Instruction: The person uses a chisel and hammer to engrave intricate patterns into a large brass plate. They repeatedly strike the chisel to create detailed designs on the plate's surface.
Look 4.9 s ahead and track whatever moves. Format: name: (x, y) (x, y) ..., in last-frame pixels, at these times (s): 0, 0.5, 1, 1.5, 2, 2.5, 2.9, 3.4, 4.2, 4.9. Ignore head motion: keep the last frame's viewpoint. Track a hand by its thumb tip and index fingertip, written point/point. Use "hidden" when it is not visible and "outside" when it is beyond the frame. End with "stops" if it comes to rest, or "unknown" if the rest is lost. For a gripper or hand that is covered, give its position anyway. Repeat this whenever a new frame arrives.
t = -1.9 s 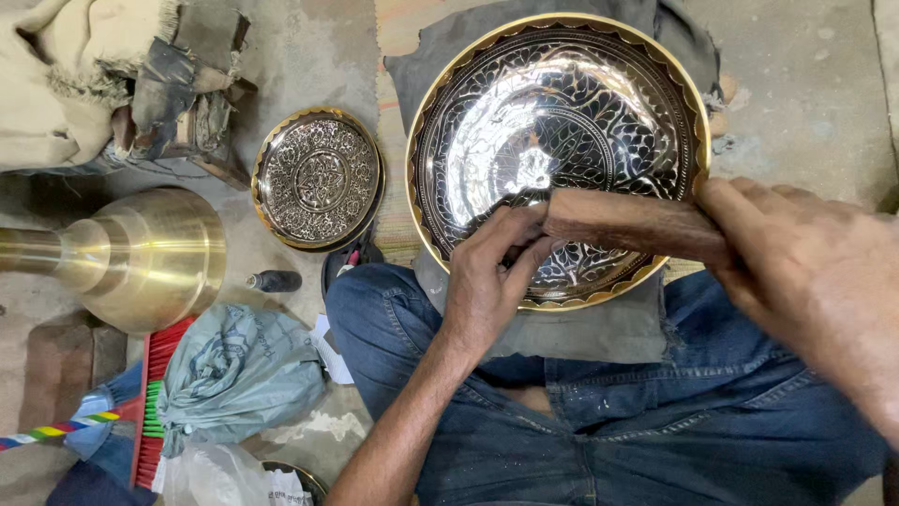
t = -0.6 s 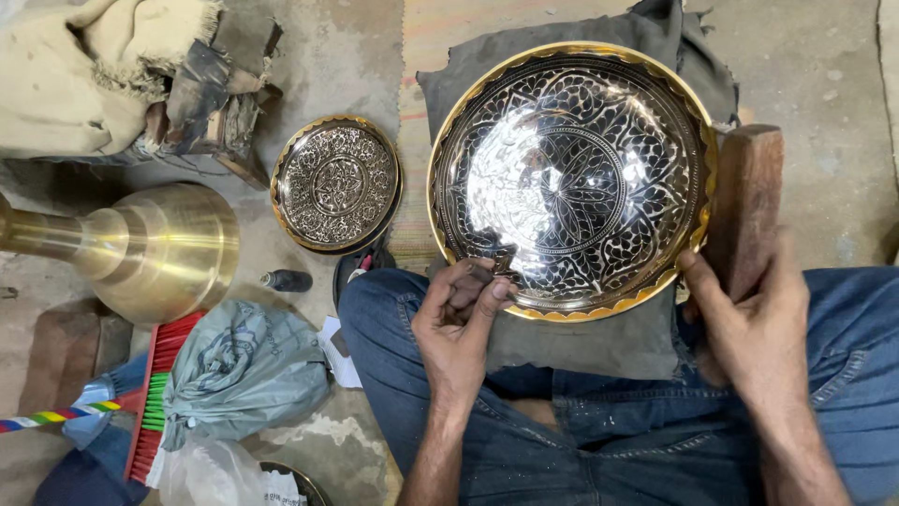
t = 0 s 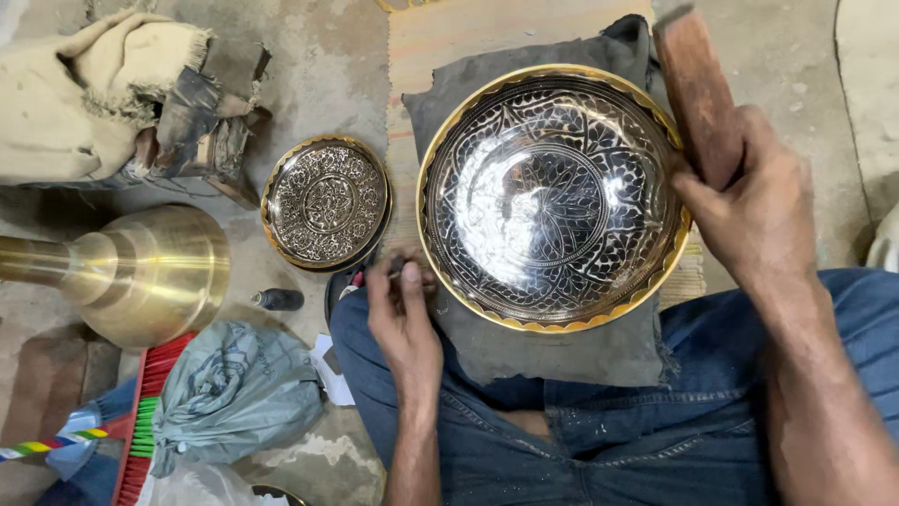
large engraved brass plate: (556, 198) (565, 216) (551, 174) (550, 198) (553, 197) stops
wooden mallet stick: (707, 115) (838, 283) (760, 181) (711, 189) (698, 232) (678, 253) (681, 272) (673, 260) (674, 262) (676, 270)
small metal chisel: (396, 267) (393, 284) (391, 229) (421, 232) (569, 252) (583, 267) stops
left hand: (412, 266)/(410, 251) (409, 264)/(391, 244) (408, 224)/(407, 217) (430, 244)/(419, 220) (574, 273)/(563, 253) (587, 287)/(580, 263) (596, 290)/(589, 250) (592, 289)/(589, 249) (594, 287)/(591, 252) (593, 289)/(587, 245)
right hand: (679, 172)/(721, 156) (697, 220)/(730, 206) (694, 222)/(703, 222) (673, 232)/(696, 179) (657, 264)/(685, 232) (682, 302)/(713, 257) (706, 320)/(707, 248) (722, 309)/(716, 257) (730, 309)/(727, 271) (724, 316)/(724, 272)

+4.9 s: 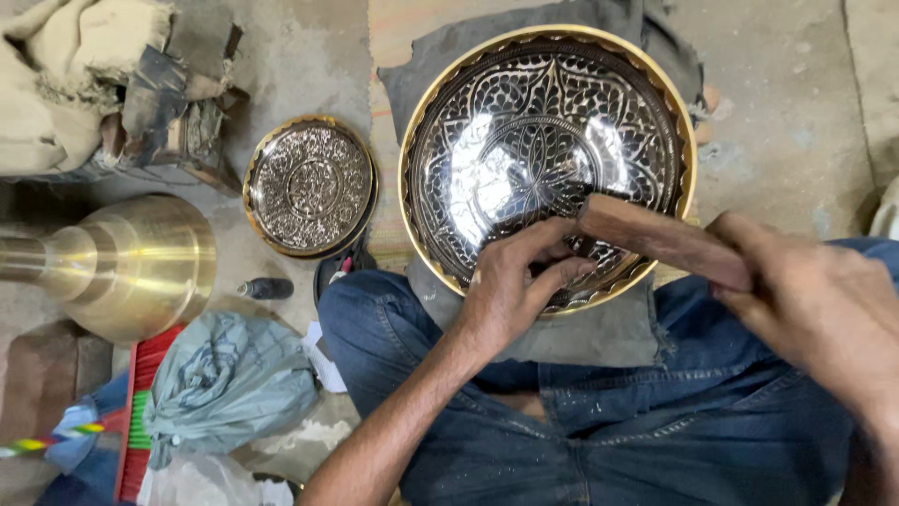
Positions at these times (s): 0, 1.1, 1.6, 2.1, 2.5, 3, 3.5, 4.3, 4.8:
wooden mallet stick: (673, 245) (663, 244) (666, 252) (667, 254) (669, 253) (660, 243) (653, 256) (658, 255) (664, 254)
small metal chisel: (580, 246) (581, 248) (579, 248) (579, 249) (584, 249) (558, 247) stops
left hand: (587, 268)/(581, 223) (589, 269)/(585, 225) (588, 271)/(586, 228) (590, 276)/(588, 236) (587, 272)/(589, 237) (564, 272)/(556, 233) (571, 273)/(562, 231) stops
right hand: (721, 291)/(722, 245) (711, 304)/(720, 259) (706, 309)/(718, 265) (707, 308)/(715, 262) (700, 308)/(712, 267) (688, 299)/(703, 249) (699, 304)/(708, 261) stops

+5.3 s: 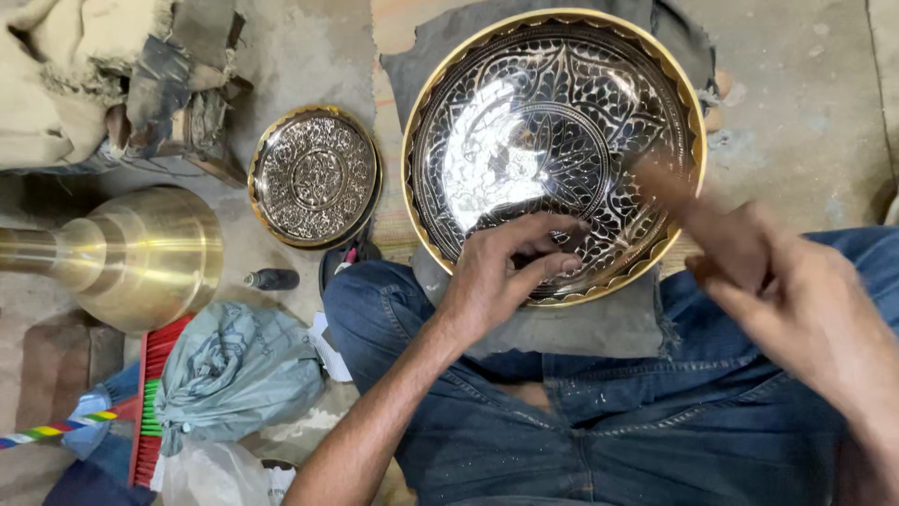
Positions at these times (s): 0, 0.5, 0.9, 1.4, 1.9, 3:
wooden mallet stick: (707, 228) (667, 247) (659, 239) (716, 193) (662, 237) (656, 244)
right hand: (706, 280)/(730, 236) (702, 296)/(707, 236) (706, 291)/(721, 239) (709, 267)/(745, 230) (702, 292)/(722, 254) (696, 296)/(718, 260)

